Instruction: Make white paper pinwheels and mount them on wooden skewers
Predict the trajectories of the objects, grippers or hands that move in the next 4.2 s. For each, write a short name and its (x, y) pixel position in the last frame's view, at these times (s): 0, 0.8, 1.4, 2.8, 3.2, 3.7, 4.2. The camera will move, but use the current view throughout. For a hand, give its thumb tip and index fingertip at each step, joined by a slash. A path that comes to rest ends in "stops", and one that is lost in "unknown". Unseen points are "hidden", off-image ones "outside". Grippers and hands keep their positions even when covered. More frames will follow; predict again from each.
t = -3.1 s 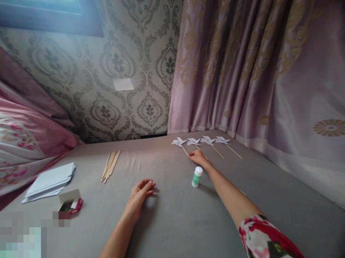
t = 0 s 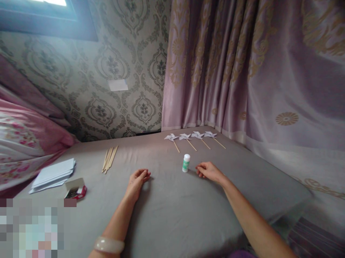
square white paper sheet: (55, 172) (55, 172) (55, 172) (55, 172) (64, 169) (63, 170) hidden
left hand: (149, 170)/(148, 171) (152, 176)/(151, 174) (111, 193)/(109, 202) (72, 175)/(69, 172) (71, 174)/(69, 173) (67, 173)/(67, 174) unknown
right hand: (197, 169)/(196, 172) (165, 185)/(165, 188) (159, 187)/(162, 190) stops

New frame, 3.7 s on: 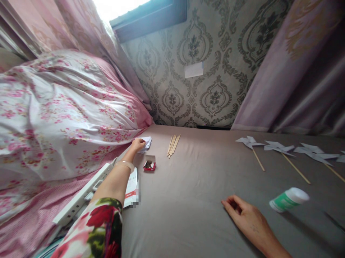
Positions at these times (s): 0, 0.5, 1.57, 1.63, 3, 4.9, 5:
square white paper sheet: (145, 141) hidden (235, 183) (237, 185) (238, 188) (218, 175) (215, 171)
green-handled scissors: (338, 225) (338, 225) (338, 225) (338, 225) (338, 225) outside outside
right hand: (223, 201)/(227, 210) (223, 201)/(226, 208) (241, 205)/(233, 191) (241, 206)/(235, 196) (248, 200)/(241, 181) outside unknown

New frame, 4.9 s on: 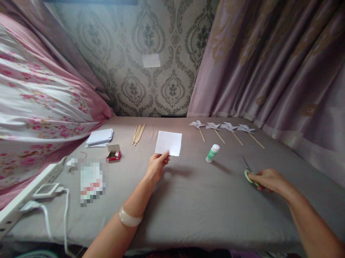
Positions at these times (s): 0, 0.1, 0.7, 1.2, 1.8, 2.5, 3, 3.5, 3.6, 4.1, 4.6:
square white paper sheet: (169, 143) (167, 141) (168, 133) (166, 137) (171, 138) stops
green-handled scissors: (250, 173) (244, 172) (195, 158) (183, 169) stops
left hand: (171, 151)/(167, 156) (169, 149)/(166, 154) (169, 141)/(166, 143) (167, 143)/(165, 145) (171, 144)/(169, 147) (171, 144)/(169, 147) stops

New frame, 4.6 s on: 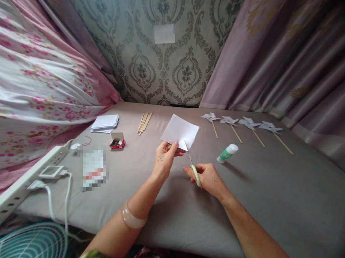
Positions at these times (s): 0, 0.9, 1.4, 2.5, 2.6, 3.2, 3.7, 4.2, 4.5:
square white paper sheet: (180, 133) (185, 135) (185, 135) (184, 136) (180, 133) (188, 145) (193, 145) (198, 142) (193, 139)
green-handled scissors: (193, 168) (196, 167) (196, 167) (194, 170) (193, 170) (214, 155) (213, 156) (216, 155) (213, 156)
left hand: (181, 141)/(178, 144) (185, 143)/(181, 147) (184, 143)/(182, 146) (184, 144)/(180, 147) (179, 143)/(175, 145) (179, 151)/(181, 148) (181, 142)/(183, 145) (196, 155)/(193, 155) (191, 151)/(188, 151)
right hand: (183, 168)/(192, 181) (185, 167)/(193, 178) (185, 166)/(194, 178) (183, 170)/(192, 180) (183, 170)/(192, 179) (203, 152)/(205, 160) (202, 154)/(207, 161) (206, 152)/(208, 160) (202, 152)/(203, 159)

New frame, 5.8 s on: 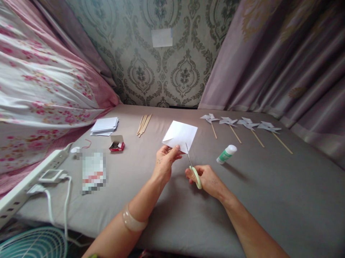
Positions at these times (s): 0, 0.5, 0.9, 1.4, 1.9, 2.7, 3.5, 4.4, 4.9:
square white paper sheet: (180, 136) (179, 137) (180, 136) (180, 133) (184, 135) (184, 135) (178, 135) (189, 150) (194, 145)
green-handled scissors: (193, 170) (192, 169) (192, 169) (193, 169) (194, 168) (195, 168) (204, 161) (217, 156) (215, 157)
right hand: (184, 170)/(189, 181) (183, 170)/(192, 182) (182, 171)/(193, 182) (183, 170)/(194, 182) (184, 169)/(193, 180) (185, 169)/(194, 180) (193, 161)/(194, 164) (204, 154)/(205, 162) (204, 154)/(206, 160)

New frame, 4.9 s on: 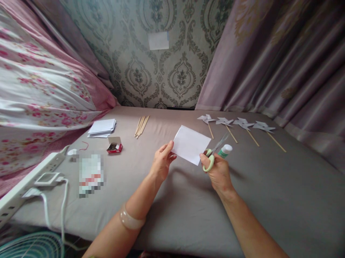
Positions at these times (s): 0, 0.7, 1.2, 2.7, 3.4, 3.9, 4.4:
square white paper sheet: (191, 145) (188, 142) (173, 134) (175, 135) (174, 134) (178, 135) (178, 136)
green-handled scissors: (211, 156) (211, 156) (190, 171) (189, 169) stops
left hand: (175, 143)/(177, 146) (188, 154)/(186, 155) (176, 145)/(173, 149) (178, 146)/(177, 148) (178, 146)/(176, 149) (180, 147)/(178, 150) (181, 148)/(179, 151)
right hand: (200, 154)/(203, 159) (200, 154)/(201, 158) (181, 172)/(187, 183) (180, 172)/(190, 181) (180, 171)/(190, 181) (180, 169)/(191, 181) (181, 169)/(192, 180)

